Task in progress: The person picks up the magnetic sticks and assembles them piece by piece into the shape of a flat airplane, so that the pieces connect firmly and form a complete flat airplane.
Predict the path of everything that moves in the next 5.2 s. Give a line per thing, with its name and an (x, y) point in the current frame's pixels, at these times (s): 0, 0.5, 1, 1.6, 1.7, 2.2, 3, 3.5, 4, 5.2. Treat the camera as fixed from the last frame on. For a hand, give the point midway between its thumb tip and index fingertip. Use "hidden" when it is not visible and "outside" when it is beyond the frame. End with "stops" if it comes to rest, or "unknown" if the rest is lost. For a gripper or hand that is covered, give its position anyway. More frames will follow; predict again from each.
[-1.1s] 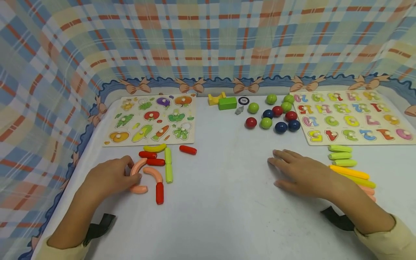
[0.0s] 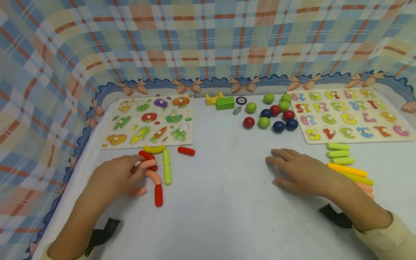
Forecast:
pink curved magnetic stick: (147, 163) (209, 162) (208, 153) (205, 156) (205, 156) (205, 156) (205, 156) (205, 156) (205, 156) (208, 153)
pink curved magnetic stick: (154, 176) (154, 176) (154, 176) (154, 176) (154, 176) (154, 176) (143, 176) (142, 164) (202, 180) (227, 179)
left hand: (150, 167) (205, 166) (208, 160) (184, 209) (181, 215) (177, 223) (178, 220) (177, 221) (173, 211) (207, 163)

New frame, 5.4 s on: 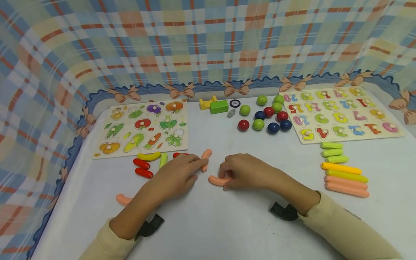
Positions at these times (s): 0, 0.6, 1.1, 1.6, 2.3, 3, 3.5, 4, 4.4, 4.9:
pink curved magnetic stick: (205, 157) (206, 161) (203, 160) (203, 159) (202, 159) (206, 162) (206, 165) (205, 167) (205, 167) (202, 173)
pink curved magnetic stick: (219, 182) (216, 183) (228, 186) (223, 179) (226, 187) (211, 182) (210, 189) (209, 191) stops
left hand: (205, 170) (206, 173) (204, 172) (204, 172) (205, 172) (208, 177) (208, 183) (209, 186) (209, 186) (168, 175)
right hand: (224, 184) (220, 180) (219, 182) (223, 180) (228, 183) (220, 186) (227, 193) (231, 193) (236, 185) (247, 175)

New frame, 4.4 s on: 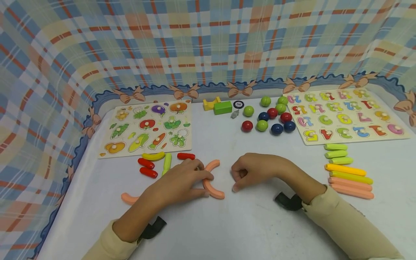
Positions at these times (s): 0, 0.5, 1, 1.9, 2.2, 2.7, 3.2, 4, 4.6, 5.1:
short red magnetic stick: (149, 173) (148, 175) (147, 177) (223, 160) (229, 158) (226, 161) (226, 161) (225, 158) (235, 158) (233, 159)
dark blue magnetic ball: (277, 129) (277, 129) (277, 129) (277, 129) (277, 129) (277, 129) (278, 129) (272, 142) (258, 149) (251, 154)
left hand: (213, 186) (173, 174) (151, 179) (220, 163) (228, 161) (220, 165) (219, 165) (221, 157) (230, 160) (227, 162)
right hand: (239, 185) (251, 175) (262, 168) (263, 167) (264, 166) (265, 165) (276, 131) (267, 143) (251, 153) (245, 157)

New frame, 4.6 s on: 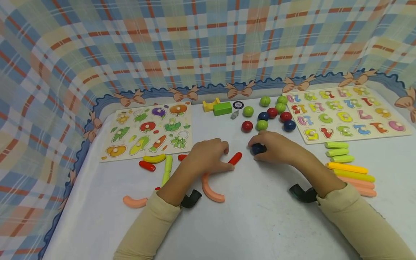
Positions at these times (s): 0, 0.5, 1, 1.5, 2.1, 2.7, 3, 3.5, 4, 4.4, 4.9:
pink curved magnetic stick: (205, 177) (205, 177) (210, 171) (212, 166) (210, 163) stops
pink curved magnetic stick: (211, 194) (211, 194) (211, 194) (215, 192) (212, 187) stops
short red magnetic stick: (235, 159) (233, 159) (235, 160) (232, 160) (228, 156) stops
short red magnetic stick: (147, 166) (147, 166) (147, 166) (147, 166) (147, 166) (147, 166) (146, 169) (154, 167) (221, 183) (234, 191) (232, 189)
dark blue magnetic ball: (258, 149) (251, 154) (250, 155) (247, 155) (244, 154) stops
dark blue magnetic ball: (289, 126) (289, 126) (289, 126) (289, 126) (289, 126) (289, 126) (289, 126) (288, 126) (289, 125) (289, 127) (289, 135)
left hand: (230, 161) (227, 162) (217, 166) (218, 164) (216, 160) (166, 158) (148, 171) (156, 172) (220, 186) (231, 191) (230, 191)
right hand: (251, 153) (245, 157) (243, 159) (240, 159) (240, 158) (245, 155) (250, 152) (278, 130) (287, 125) (287, 129) (285, 141)

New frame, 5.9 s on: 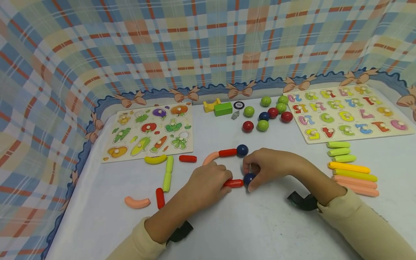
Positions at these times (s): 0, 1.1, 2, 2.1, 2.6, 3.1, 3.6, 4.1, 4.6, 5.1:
short red magnetic stick: (188, 158) (188, 158) (189, 159) (190, 161) (191, 163) (236, 132) (237, 137) stops
red magnetic ball: (248, 126) (248, 126) (248, 126) (248, 126) (248, 126) (248, 126) (248, 126) (248, 126) (240, 123) (236, 127)
left hand: (232, 185) (222, 179) (191, 161) (193, 163) (197, 165) (236, 132) (237, 135) stops
right hand: (249, 181) (253, 177) (261, 163) (261, 162) (261, 161) (261, 160) (260, 159) (256, 131) (239, 124) (238, 127)

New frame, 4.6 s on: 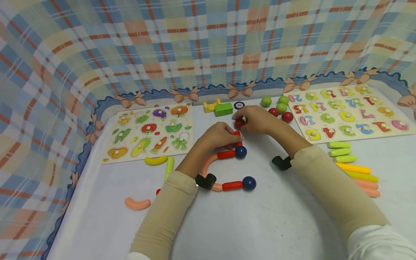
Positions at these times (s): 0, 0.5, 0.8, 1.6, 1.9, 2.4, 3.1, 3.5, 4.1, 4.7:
yellow curved magnetic stick: (156, 160) (156, 160) (156, 160) (160, 160) (162, 159) (216, 122) (258, 120) (252, 123) (250, 120) (248, 122)
left hand: (238, 138) (238, 138) (237, 138) (163, 162) (163, 162) (217, 122) (253, 120) (246, 125) (241, 123) (241, 125)
right hand: (239, 125) (238, 127) (240, 125) (264, 134) (265, 134) (265, 133) (265, 133) (266, 133) (266, 128) (264, 130)

